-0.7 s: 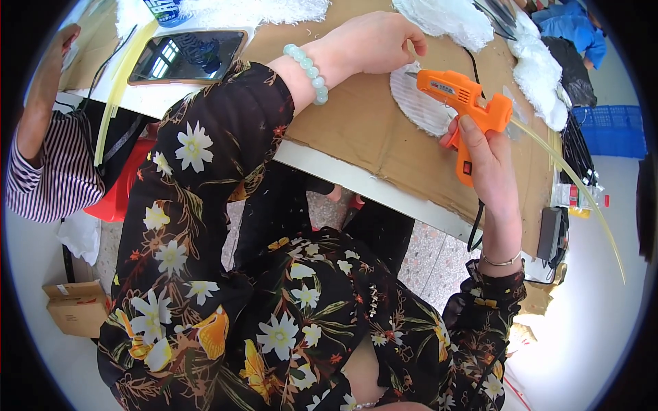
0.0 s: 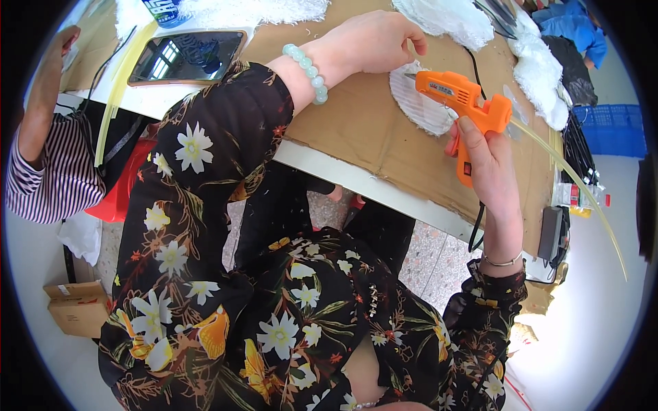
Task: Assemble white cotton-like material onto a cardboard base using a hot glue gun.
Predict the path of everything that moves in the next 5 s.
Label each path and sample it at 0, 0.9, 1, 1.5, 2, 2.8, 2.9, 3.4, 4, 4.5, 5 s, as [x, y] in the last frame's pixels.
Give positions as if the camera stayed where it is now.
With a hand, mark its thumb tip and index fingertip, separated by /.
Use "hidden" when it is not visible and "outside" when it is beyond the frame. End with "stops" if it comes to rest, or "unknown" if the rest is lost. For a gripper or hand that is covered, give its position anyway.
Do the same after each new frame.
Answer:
orange hot glue gun: [468, 106] [472, 109] [473, 109] [494, 135] [499, 137] [498, 132] [497, 132] [458, 115] [449, 105] [449, 110] [447, 105]
white oval cardboard piece with fluffy edge: [422, 101] [422, 101] [422, 101] [422, 101] [415, 93] [403, 89] stops
left hand: [405, 50]/[415, 49] [412, 50]/[415, 45] [402, 49]/[407, 42] [355, 45]/[361, 41] [368, 67]/[374, 65] [372, 51]/[388, 55] [362, 41]/[378, 43] [373, 67]/[364, 61] [376, 64]/[368, 62] stops
right hand: [465, 118]/[454, 131] [470, 121]/[459, 135] [475, 123]/[460, 131] [499, 152]/[472, 146] [505, 157]/[473, 150] [501, 151]/[472, 144] [500, 150]/[472, 144] [458, 126]/[441, 141] [444, 115]/[432, 133] [448, 121]/[437, 144] [442, 116]/[435, 137]

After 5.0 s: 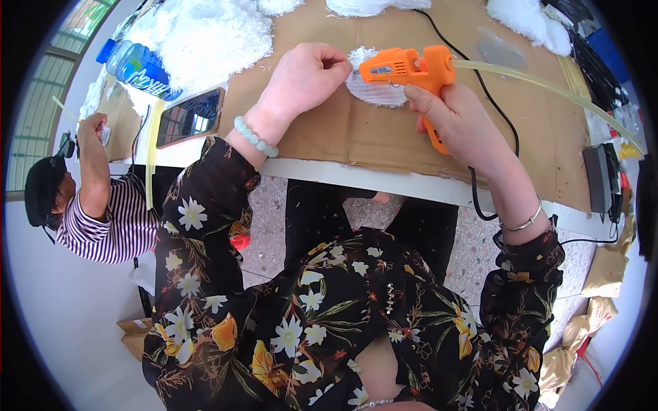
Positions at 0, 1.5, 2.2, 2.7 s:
left hand: [344, 66]/[342, 67] [345, 76]/[349, 71] [341, 81]/[350, 71] [349, 88]/[353, 78]
right hand: [408, 89]/[422, 113] [417, 94]/[429, 121] [417, 101]/[439, 128] [415, 97]/[437, 119]

